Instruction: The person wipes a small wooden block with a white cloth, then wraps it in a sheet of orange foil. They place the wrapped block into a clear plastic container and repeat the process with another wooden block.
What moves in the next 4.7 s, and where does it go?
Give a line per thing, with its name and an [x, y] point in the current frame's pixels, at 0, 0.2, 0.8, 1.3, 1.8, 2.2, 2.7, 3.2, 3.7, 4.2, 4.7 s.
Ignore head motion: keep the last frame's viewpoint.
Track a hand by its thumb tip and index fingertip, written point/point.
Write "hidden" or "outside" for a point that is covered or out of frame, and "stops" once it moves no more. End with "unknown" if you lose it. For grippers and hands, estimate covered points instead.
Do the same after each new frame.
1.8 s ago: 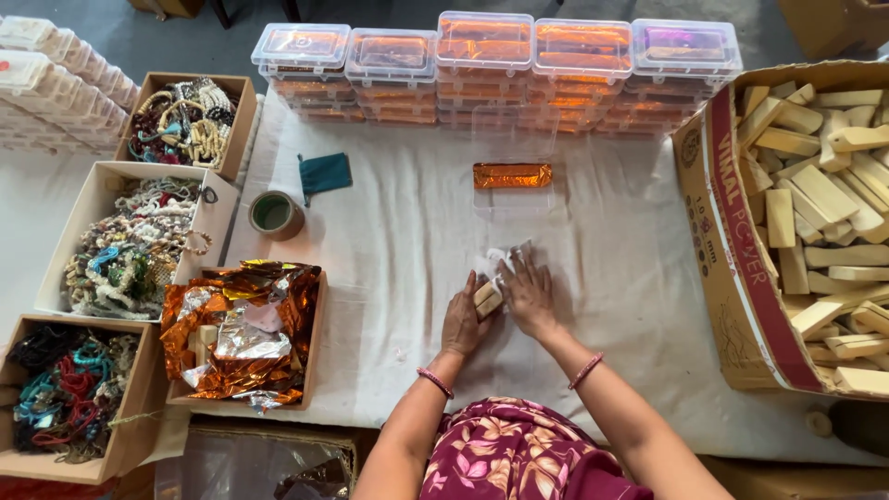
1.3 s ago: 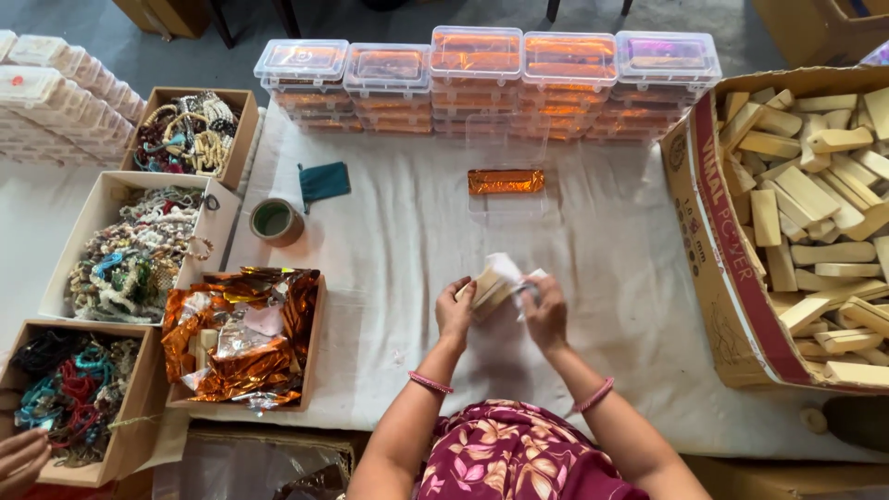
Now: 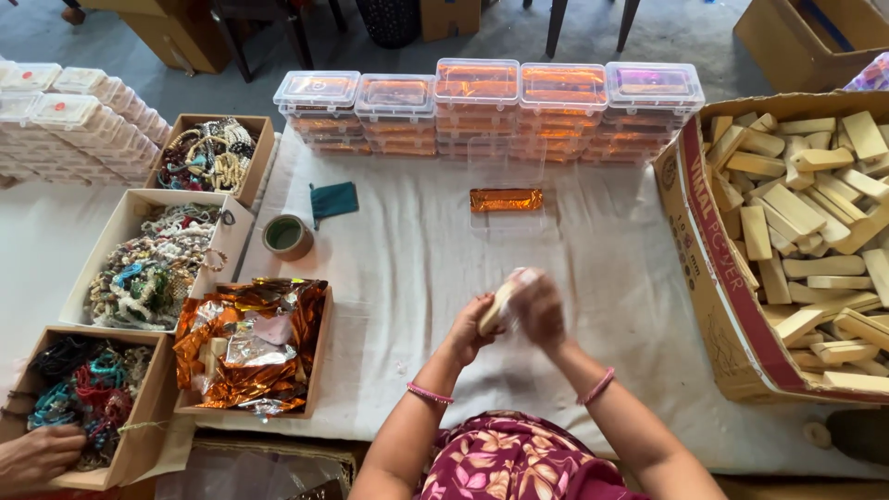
white cloth: [521, 286] [498, 299] [526, 298] [512, 304] [502, 304] [496, 303] [504, 300] [527, 299] [511, 297] [504, 271] [499, 317]
small wooden block: [497, 307] [498, 305] [500, 301] [466, 296] [466, 296] [466, 296] [466, 296] [469, 289] [490, 301] [495, 320] [468, 296]
small wooden block: hidden hidden hidden [507, 289] [525, 292] [512, 289] [494, 325] [510, 314] [500, 303] [508, 328] [481, 301]
left hand: [489, 295]/[495, 299] [496, 302]/[510, 306] [491, 300]/[488, 291] [501, 314]/[496, 291] [490, 294]/[512, 286] [487, 295]/[505, 296] [497, 304]/[509, 304] [480, 306]/[467, 277] [486, 293]/[499, 291] [495, 299]/[510, 289] [477, 290]/[477, 281]
right hand: [512, 291]/[513, 288] [490, 313]/[489, 297] [528, 277]/[534, 289] [520, 316]/[513, 294] [495, 323]/[496, 300] [498, 331]/[492, 310] [495, 327]/[491, 305] [516, 302]/[525, 287] [500, 304]/[507, 290] [500, 281]/[503, 256] [489, 322]/[503, 300]

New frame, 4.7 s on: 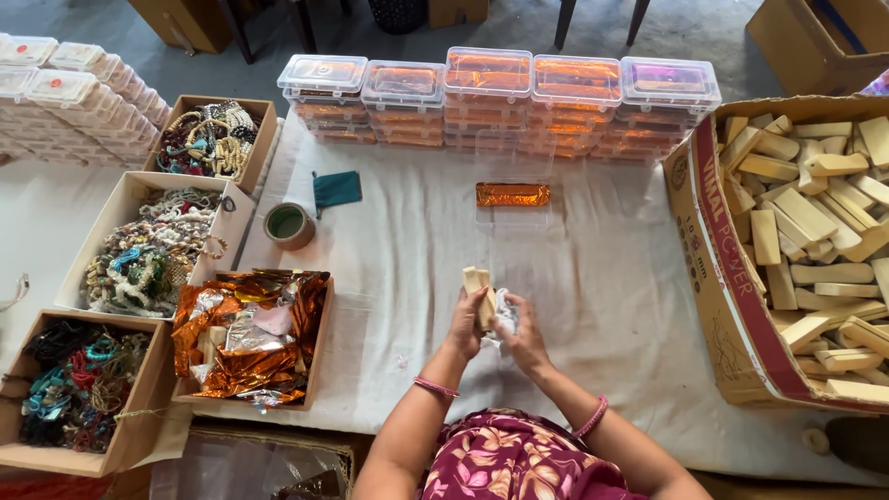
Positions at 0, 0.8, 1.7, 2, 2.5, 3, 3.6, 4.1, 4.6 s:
white cloth: [503, 315] [499, 304] [515, 296] [514, 302] [514, 293] [494, 303] [516, 295] [537, 333] [494, 318]
small wooden block: [472, 293] hidden [496, 305] [494, 306] [495, 306] [518, 290] [497, 303] [509, 293] hidden
small wooden block: [485, 299] hidden [501, 315] [499, 316] [500, 315] [526, 299] [501, 312] [515, 304] hidden
left hand: [482, 287]/[481, 278] [484, 328]/[476, 297] [501, 328]/[483, 301] [497, 330]/[484, 301] [497, 328]/[484, 300] [479, 320]/[480, 296] [494, 332]/[484, 301] [510, 324]/[495, 285] [486, 301]/[501, 308]
right hand: [493, 320]/[508, 298] [486, 337]/[480, 302] [518, 295]/[515, 279] [502, 311]/[499, 289] [507, 299]/[520, 272] [475, 336]/[483, 295] [503, 310]/[517, 273] [540, 332]/[534, 320] [491, 320]/[493, 289]

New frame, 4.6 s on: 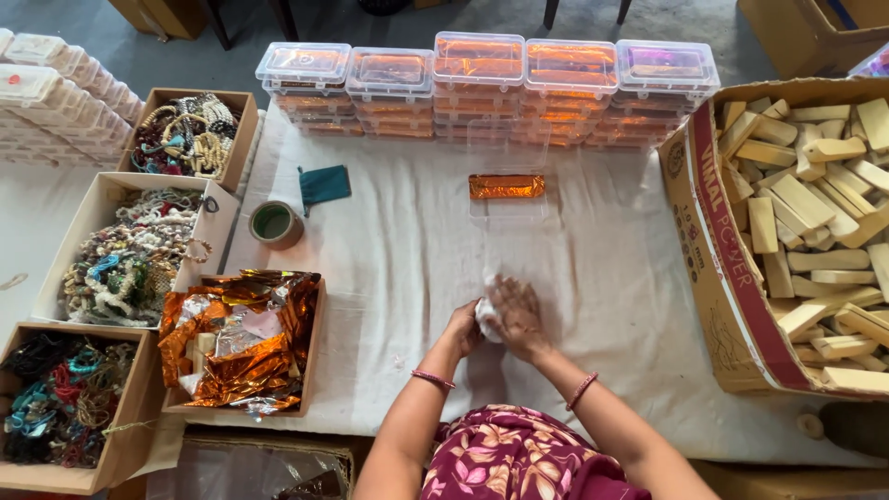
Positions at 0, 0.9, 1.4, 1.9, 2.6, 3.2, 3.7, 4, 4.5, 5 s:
white cloth: [489, 314] [490, 296] [476, 321] [484, 310] [479, 301] [530, 283] [497, 295] [507, 291] [504, 292] [496, 301]
small wooden block: hidden hidden [503, 288] hidden hidden [497, 290] [510, 284] [487, 303] [512, 287] [514, 286]
small wooden block: hidden hidden [513, 292] hidden hidden [506, 305] [517, 290] [492, 312] [522, 292] [524, 291]
left hand: [481, 296]/[495, 302] [478, 296]/[493, 298] [473, 298]/[489, 299] [476, 301]/[490, 305] [471, 299]/[486, 300] [491, 297]/[489, 290] [472, 322]/[473, 279] [493, 323]/[477, 282] [475, 317]/[476, 282] [476, 318]/[475, 282]
right hand: [486, 316]/[487, 284] [486, 294]/[501, 262] [473, 325]/[478, 289] [483, 313]/[483, 278] [475, 308]/[480, 275] [532, 280]/[539, 265] [500, 309]/[503, 280] [515, 303]/[516, 280] [492, 311]/[501, 281] [493, 330]/[486, 312]

